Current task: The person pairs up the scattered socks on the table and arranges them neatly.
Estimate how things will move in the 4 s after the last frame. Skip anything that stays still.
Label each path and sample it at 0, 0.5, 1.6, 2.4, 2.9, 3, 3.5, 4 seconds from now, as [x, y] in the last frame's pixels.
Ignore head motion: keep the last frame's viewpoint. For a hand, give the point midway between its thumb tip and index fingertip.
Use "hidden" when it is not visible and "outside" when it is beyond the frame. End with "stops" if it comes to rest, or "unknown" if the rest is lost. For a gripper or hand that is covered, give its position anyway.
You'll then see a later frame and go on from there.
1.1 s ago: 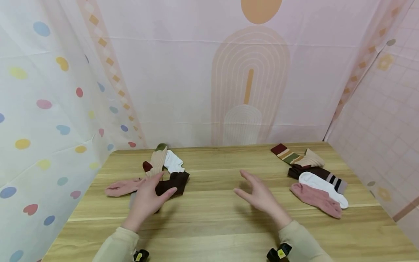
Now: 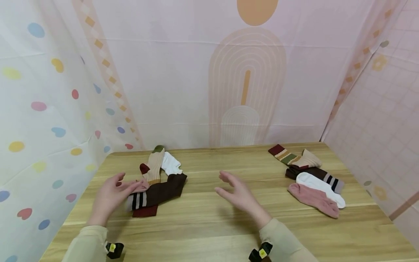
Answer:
pink ankle sock: [134, 187] [134, 187] [134, 187] [127, 190] [129, 185] [131, 184] [139, 179] [169, 178]
left hand: [124, 177] [112, 179] [99, 185] [101, 189] [105, 183] [107, 181] [124, 170] [153, 169]
right hand: [208, 178] [201, 180] [188, 183] [180, 181] [176, 181] [176, 181] [181, 178] [190, 172]

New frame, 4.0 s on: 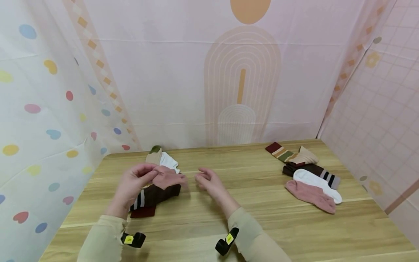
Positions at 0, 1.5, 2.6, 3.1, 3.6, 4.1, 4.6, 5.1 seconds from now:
pink ankle sock: [166, 178] [179, 192] [185, 192] [192, 188] [201, 182] [212, 179] [219, 177] [220, 172]
left hand: [151, 170] [162, 182] [163, 183] [169, 181] [176, 176] [185, 174] [194, 172] [196, 167]
right hand: [188, 171] [187, 187] [193, 190] [201, 184] [210, 177] [221, 173] [227, 171] [227, 166]

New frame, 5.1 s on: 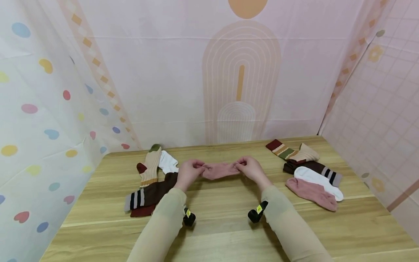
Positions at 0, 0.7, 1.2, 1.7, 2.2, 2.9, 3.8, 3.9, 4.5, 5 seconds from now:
left hand: [196, 166] [195, 163] [205, 172] [209, 175] [208, 181] [207, 181] [218, 172] [219, 173] [228, 178] [238, 181]
right hand: [227, 164] [227, 161] [220, 163] [217, 173] [219, 177] [220, 173] [233, 172] [236, 173] [254, 177] [272, 183]

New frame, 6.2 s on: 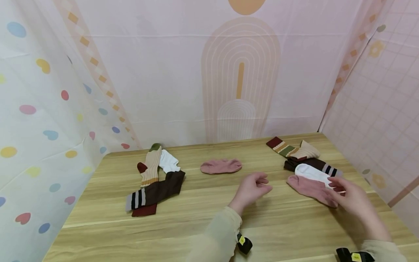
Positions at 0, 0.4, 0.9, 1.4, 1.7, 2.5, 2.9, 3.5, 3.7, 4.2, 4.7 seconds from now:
pink ankle sock: [312, 189] [312, 189] [312, 189] [312, 189] [311, 190] [300, 195] [297, 196] [296, 193] [294, 191] [289, 187] [280, 183]
left hand: [259, 180] [262, 182] [266, 184] [270, 185] [272, 184] [267, 186] [267, 189] [267, 186] [265, 184] [260, 180] [254, 175]
right hand: [315, 184] [316, 186] [316, 190] [315, 192] [314, 192] [303, 195] [301, 195] [298, 191] [297, 189] [294, 185] [287, 181]

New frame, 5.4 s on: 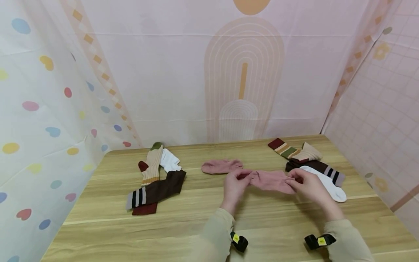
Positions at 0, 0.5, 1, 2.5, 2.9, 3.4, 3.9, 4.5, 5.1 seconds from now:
pink ankle sock: [271, 181] [263, 179] [254, 177] [228, 164] [223, 163] stops
left hand: [242, 172] [233, 171] [225, 170] [201, 160] [196, 159] [195, 160] [192, 160] [208, 167] [209, 175]
right hand: [276, 179] [267, 176] [258, 173] [233, 160] [227, 159] [226, 160] [226, 158] [219, 162] [216, 172]

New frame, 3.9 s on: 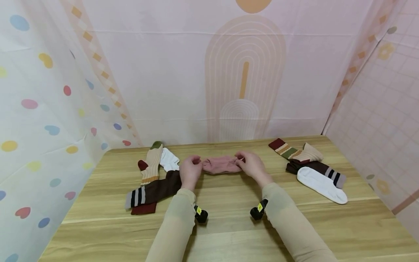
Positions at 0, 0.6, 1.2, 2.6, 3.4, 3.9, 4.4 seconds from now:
pink ankle sock: [221, 164] [224, 164] [221, 164] [223, 154] [223, 149] stops
left hand: [192, 159] [208, 167] [209, 175] [212, 166] [211, 159] [213, 159] [209, 165]
right hand: [226, 158] [219, 162] [216, 172] [221, 162] [220, 157] [219, 155] [220, 153]

